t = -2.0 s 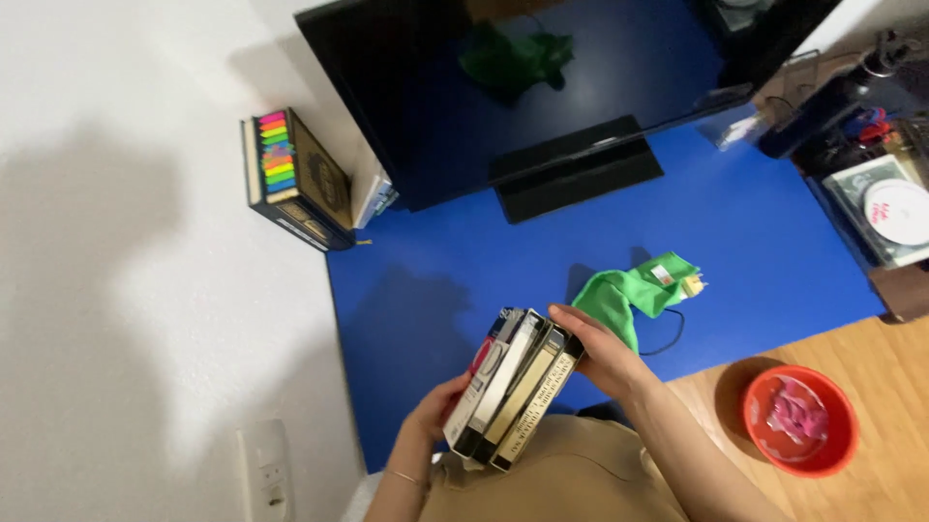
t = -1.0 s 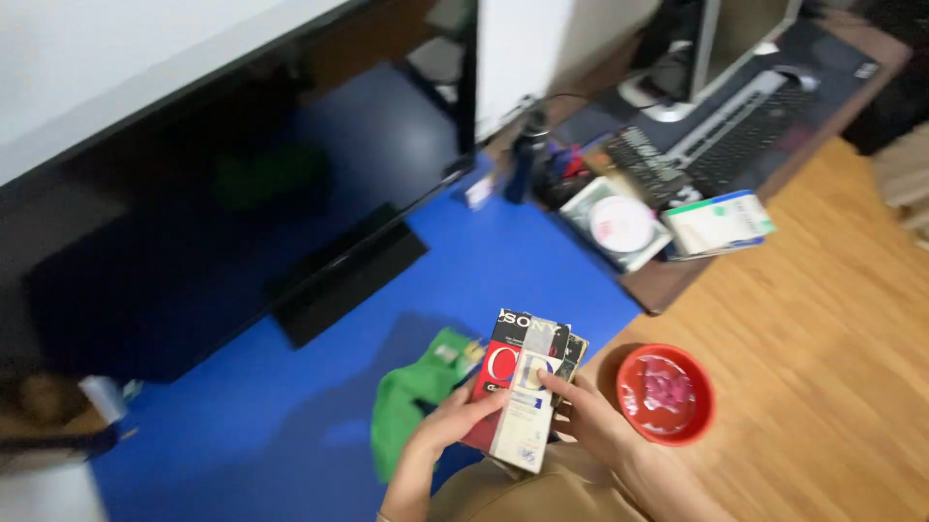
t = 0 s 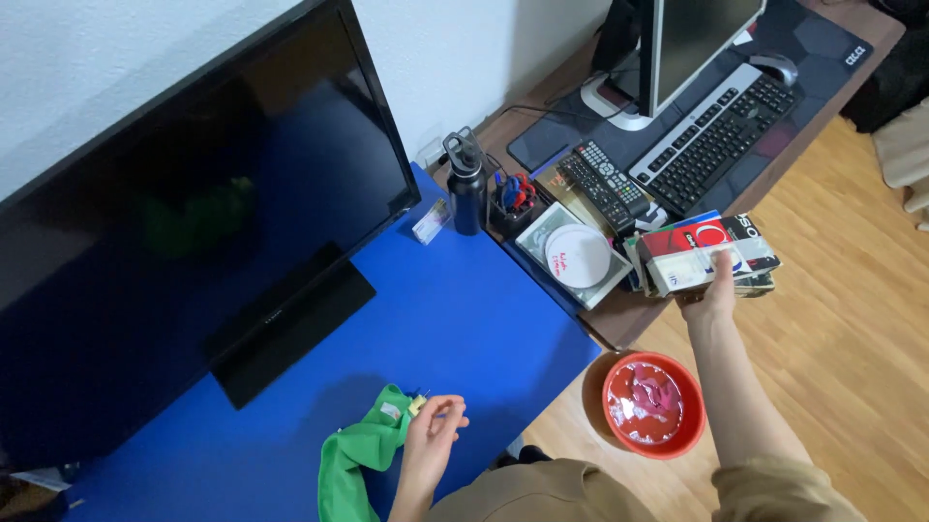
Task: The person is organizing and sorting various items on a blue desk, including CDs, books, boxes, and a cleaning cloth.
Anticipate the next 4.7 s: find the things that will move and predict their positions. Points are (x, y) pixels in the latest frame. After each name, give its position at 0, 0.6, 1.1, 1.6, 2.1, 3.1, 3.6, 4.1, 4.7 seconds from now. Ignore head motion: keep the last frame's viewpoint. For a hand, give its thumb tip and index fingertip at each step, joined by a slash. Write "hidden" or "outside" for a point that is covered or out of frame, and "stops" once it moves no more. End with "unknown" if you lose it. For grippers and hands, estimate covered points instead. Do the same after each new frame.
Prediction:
stack of thin paperback books: (44, 479) (44, 479) (44, 479) (44, 479) (44, 479) (44, 479) (21, 434) (46, 418) (28, 429)
left hand: (458, 402)/(466, 402) (461, 398)/(470, 398) (429, 422)/(437, 419) (317, 501)/(324, 494) outside outside outside outside outside
right hand: (717, 252)/(708, 261) (709, 245)/(699, 245) (611, 313)/(597, 323) (384, 426)/(374, 429) outside outside/(81, 466) outside/(59, 445) (15, 455)/(86, 431) outside/(65, 441)

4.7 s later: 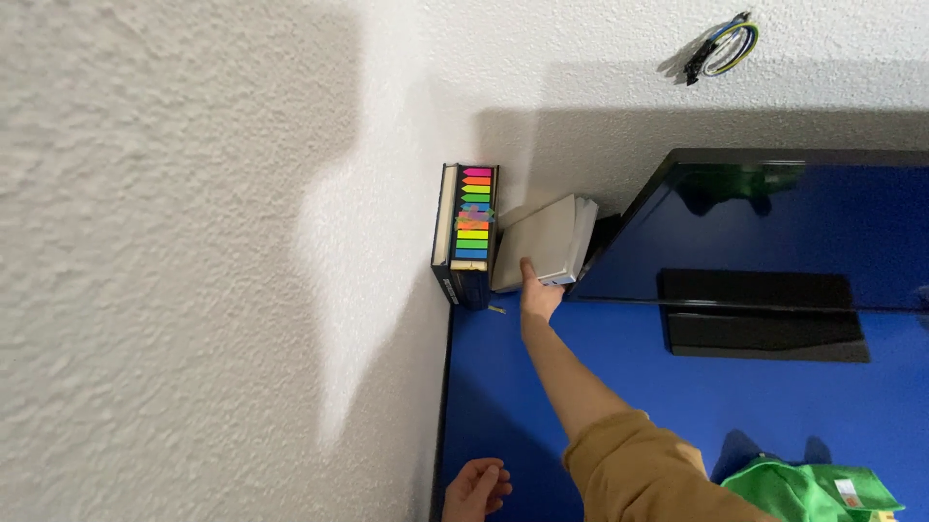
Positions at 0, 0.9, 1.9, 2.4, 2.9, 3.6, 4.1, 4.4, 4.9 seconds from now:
stack of thin paperback books: (547, 244) (545, 277) (539, 493) (548, 520) outside outside outside outside outside
left hand: (493, 463)/(503, 464) (503, 464)/(512, 466) (542, 488)/(534, 477) outside/(498, 498) outside outside outside outside outside
right hand: (524, 259)/(547, 270) (525, 320)/(561, 296) outside/(575, 479) outside/(600, 498) outside/(674, 479) outside outside outside outside

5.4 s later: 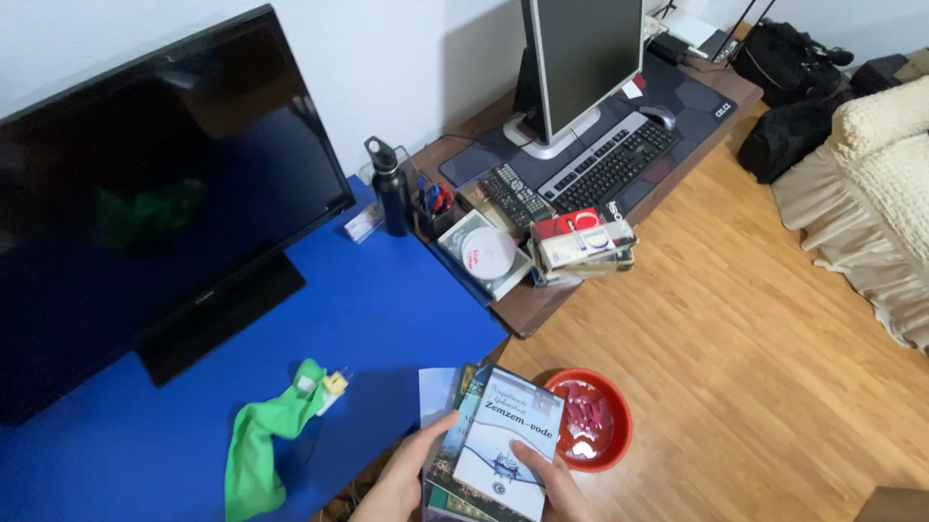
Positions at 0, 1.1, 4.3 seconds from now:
stack of thin paperback books: (496, 441) (599, 226) (583, 223)
left hand: (461, 402)/(438, 427) (566, 215)/(534, 243) unknown
right hand: (511, 441)/(513, 431) (610, 217)/(622, 219) (910, 229)/outside

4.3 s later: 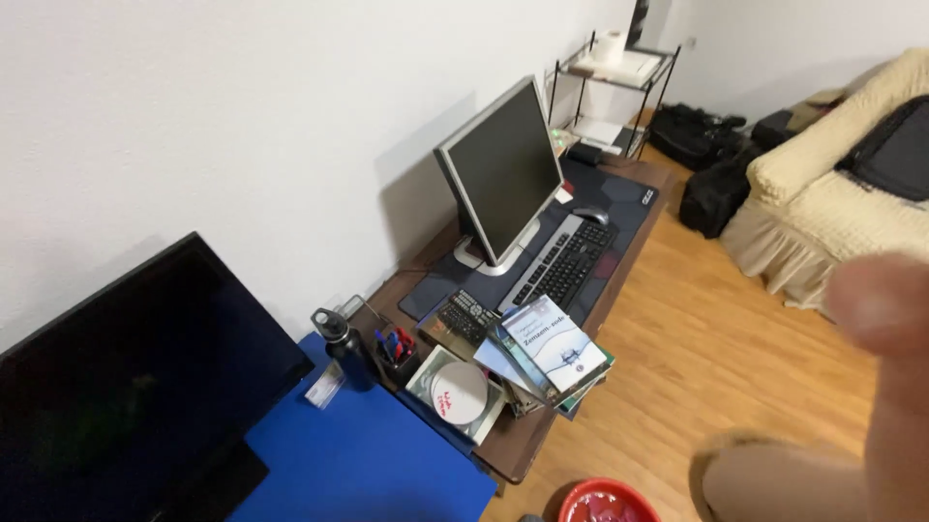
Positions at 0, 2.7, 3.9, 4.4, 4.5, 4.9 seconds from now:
right hand: (855, 322)/(887, 301) outside outside outside outside outside

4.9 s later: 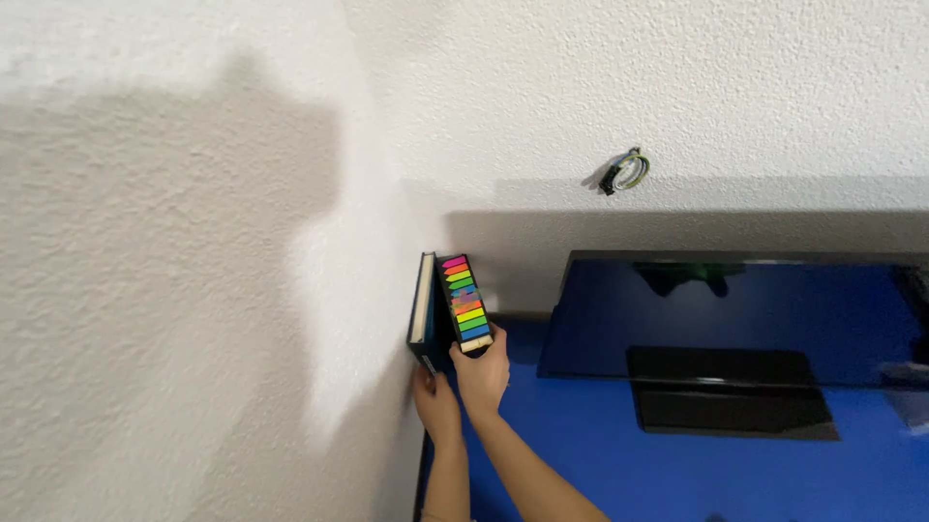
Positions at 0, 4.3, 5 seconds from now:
blue hardcover book: (425, 316) outside outside
strip of colorful sticky index tabs: (464, 297) outside hidden
left hand: (438, 375)/(428, 362) outside unknown
right hand: (452, 344)/(488, 323) outside unknown

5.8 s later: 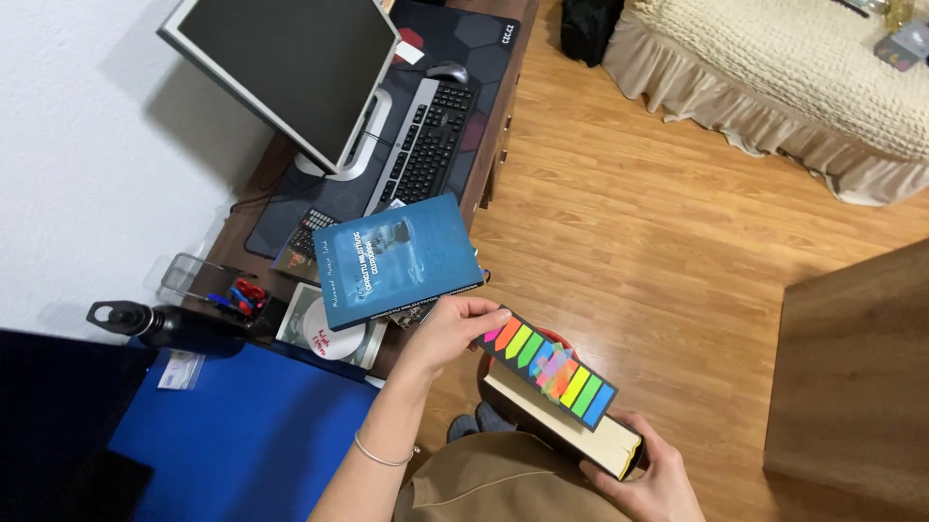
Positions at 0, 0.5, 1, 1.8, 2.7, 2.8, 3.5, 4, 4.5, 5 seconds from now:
black and gold Quran book: (559, 421) (598, 374) (559, 220) (414, 101) (405, 137) stops
strip of colorful sticky index tabs: (546, 368) (482, 326) (394, 252) (357, 172) (348, 174) (348, 176) (347, 166) (404, 158) stops
left hand: (509, 314)/(516, 325) (429, 286)/(437, 295) (341, 226)/(356, 241) (321, 161)/(330, 174) (310, 166)/(321, 178) (310, 169)/(321, 182) (294, 165)/(307, 170) (276, 191)/(287, 201) (245, 218)/(260, 226) (247, 430)/(264, 424)
right hand: (585, 466)/(598, 419) (617, 414)/(645, 384) (583, 247)/(610, 229) (436, 133)/(428, 95) (435, 188)/(410, 175) (435, 188)/(412, 175) (410, 172)/(404, 181) (440, 165)/(443, 169) (459, 179)/(463, 193) (545, 271)/(539, 278)

